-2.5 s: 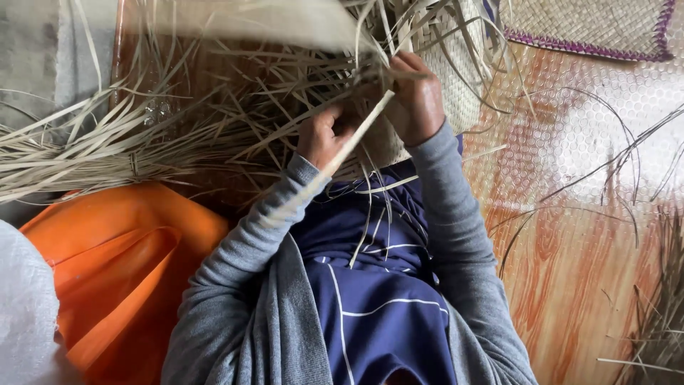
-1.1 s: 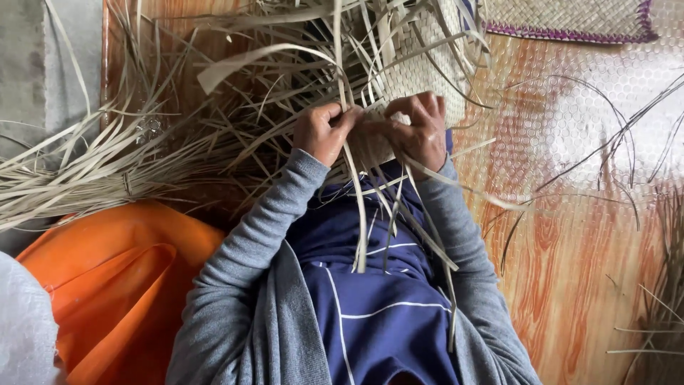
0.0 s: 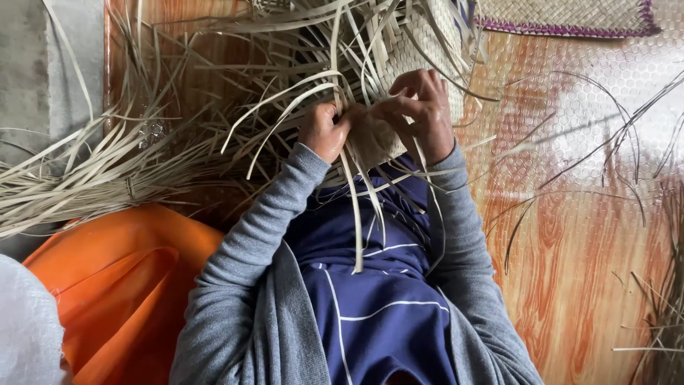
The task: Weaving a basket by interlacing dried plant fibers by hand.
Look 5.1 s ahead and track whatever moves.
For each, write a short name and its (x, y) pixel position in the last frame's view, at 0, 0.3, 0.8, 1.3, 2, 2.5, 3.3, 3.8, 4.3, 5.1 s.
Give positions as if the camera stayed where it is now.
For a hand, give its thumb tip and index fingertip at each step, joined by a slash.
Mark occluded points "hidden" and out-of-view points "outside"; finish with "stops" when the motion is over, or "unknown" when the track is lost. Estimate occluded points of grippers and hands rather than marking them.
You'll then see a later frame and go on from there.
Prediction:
left hand: (356, 110)/(348, 130) (359, 111)/(352, 129) (344, 124)/(348, 122) (356, 110)/(360, 105) (367, 106)/(366, 115) (372, 109)/(358, 124) (377, 106)/(367, 98) (372, 108)/(368, 115) (374, 106)/(366, 115) (369, 125)/(374, 110)
right hand: (377, 106)/(378, 107) (378, 104)/(379, 104) (364, 86)/(367, 84) (372, 108)/(378, 108) (387, 132)/(376, 126) (374, 86)/(379, 91) (381, 93)/(389, 88) (404, 164)/(400, 157) (578, 242)/(563, 265) (381, 125)/(384, 116)

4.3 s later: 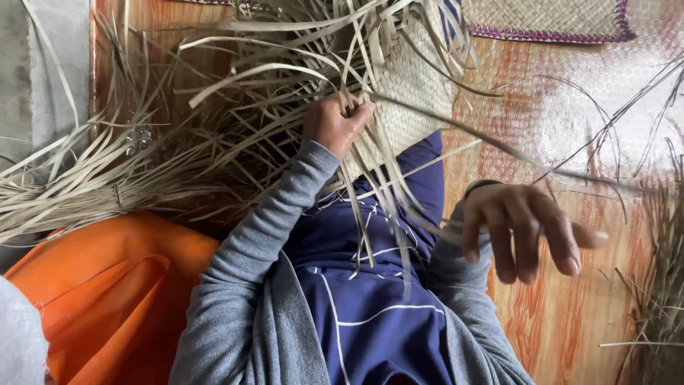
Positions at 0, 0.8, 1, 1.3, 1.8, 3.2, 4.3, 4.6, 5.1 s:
left hand: (373, 108)/(364, 117) (367, 127)/(372, 112) (361, 118)/(353, 99) (366, 92)/(355, 111) (332, 145)/(334, 115) (335, 122)/(331, 130) (339, 132)/(343, 131) (337, 128)/(349, 125) (342, 123)/(351, 125)
right hand: (576, 245)/(561, 268) (379, 127)/(382, 118) (504, 164)/(489, 155) (365, 158)/(385, 119) (359, 158)/(349, 112) (391, 137)/(395, 100) (347, 125)/(348, 117) (356, 128)/(356, 122) (356, 136)/(348, 132)

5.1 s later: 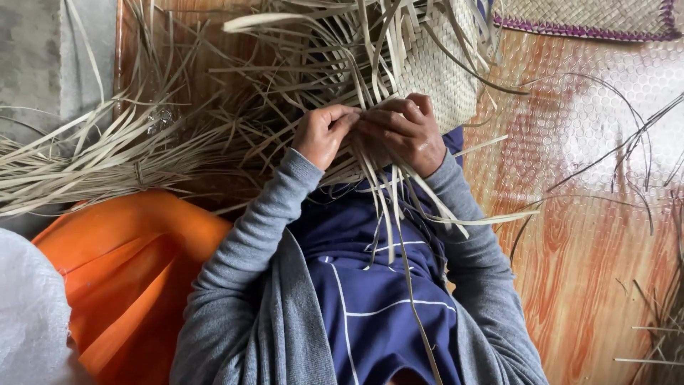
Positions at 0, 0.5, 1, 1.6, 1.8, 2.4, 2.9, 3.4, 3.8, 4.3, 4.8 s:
partly woven straw basket: (404, 80) (402, 77) (400, 82) (398, 76) (401, 79) (399, 78) (396, 77) (398, 74) (394, 75) (397, 73) (400, 65)
left hand: (353, 116)/(362, 118) (359, 117)/(362, 104) (364, 111)/(361, 113) (361, 114)/(358, 107) (362, 113)/(358, 106) (367, 102)/(358, 115) (368, 100)/(361, 114) (370, 100)/(355, 120) (373, 97)/(365, 116) (369, 99)/(371, 88) (368, 97)/(375, 92)
right hand: (366, 129)/(359, 125) (359, 94)/(365, 83) (372, 126)/(372, 118) (353, 75)/(366, 65) (371, 89)/(377, 78) (377, 113)/(380, 118) (368, 68)/(375, 68) (386, 97)/(391, 96) (386, 86)/(394, 80) (385, 94)/(399, 97) (395, 114)/(399, 108)

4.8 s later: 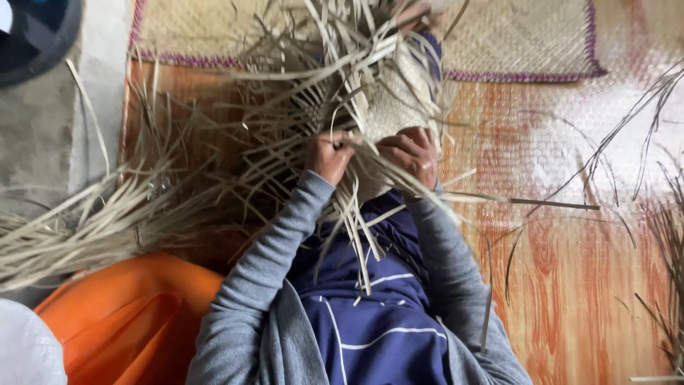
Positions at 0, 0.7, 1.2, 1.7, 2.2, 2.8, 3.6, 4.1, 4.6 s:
partly woven straw basket: (372, 118) (370, 120) (368, 126) (372, 125) (370, 129) (373, 126) (366, 125) (372, 113) (366, 132)
left hand: (350, 146)/(355, 142) (349, 148)/(352, 136) (350, 141)/(348, 139) (360, 148)/(346, 146) (363, 146)/(352, 156) (361, 148)/(349, 151) (353, 159)/(362, 145) (339, 126)/(344, 125) (341, 132)/(338, 156)
right hand: (372, 156)/(375, 152) (364, 133)/(366, 128) (371, 153)/(368, 139) (379, 164)/(364, 160) (531, 209)/(499, 230) (365, 164)/(366, 151) (368, 160)/(370, 154) (416, 148)/(422, 126) (339, 183)/(347, 141)

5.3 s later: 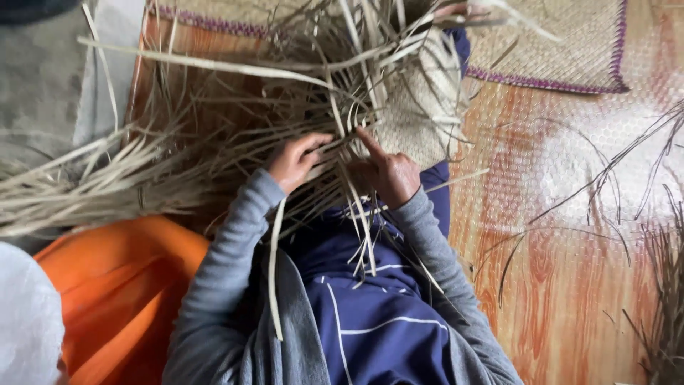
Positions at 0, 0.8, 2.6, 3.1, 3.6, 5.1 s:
partly woven straw basket: (385, 118) (388, 103) (390, 109) (391, 106) (387, 95) (385, 105)
left hand: (313, 156)/(329, 138) (318, 133)/(319, 125) (391, 307)/(380, 305) (349, 131)/(335, 137) (340, 130)/(332, 137) (342, 129)/(338, 137)
right hand: (356, 166)/(358, 127) (358, 154)/(355, 116) (351, 164)/(358, 130) (358, 161)/(360, 129) (361, 157)/(361, 124) (390, 134)/(394, 110)

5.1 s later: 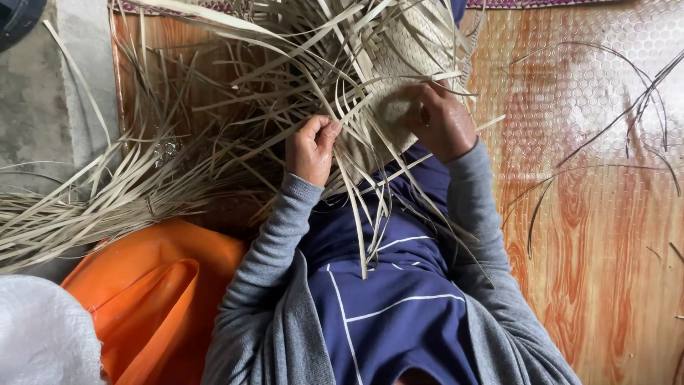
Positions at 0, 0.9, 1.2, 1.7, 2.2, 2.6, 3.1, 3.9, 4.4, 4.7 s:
left hand: (340, 123)/(337, 131) (341, 131)/(343, 124) (344, 130)/(345, 127) (346, 120)/(352, 123) (345, 124)/(343, 116) (344, 121)/(348, 115) (351, 126)/(353, 115) (357, 117)/(358, 116) (356, 117)/(358, 113) (356, 107)/(357, 122)
right hand: (396, 116)/(396, 88) (366, 125)/(363, 117) (360, 120)/(354, 111) (357, 138)/(356, 134) (342, 82)/(349, 78) (357, 120)/(355, 120) (354, 95)/(353, 90) (373, 115)/(374, 119) (368, 121)/(353, 103) (375, 114)/(375, 122)

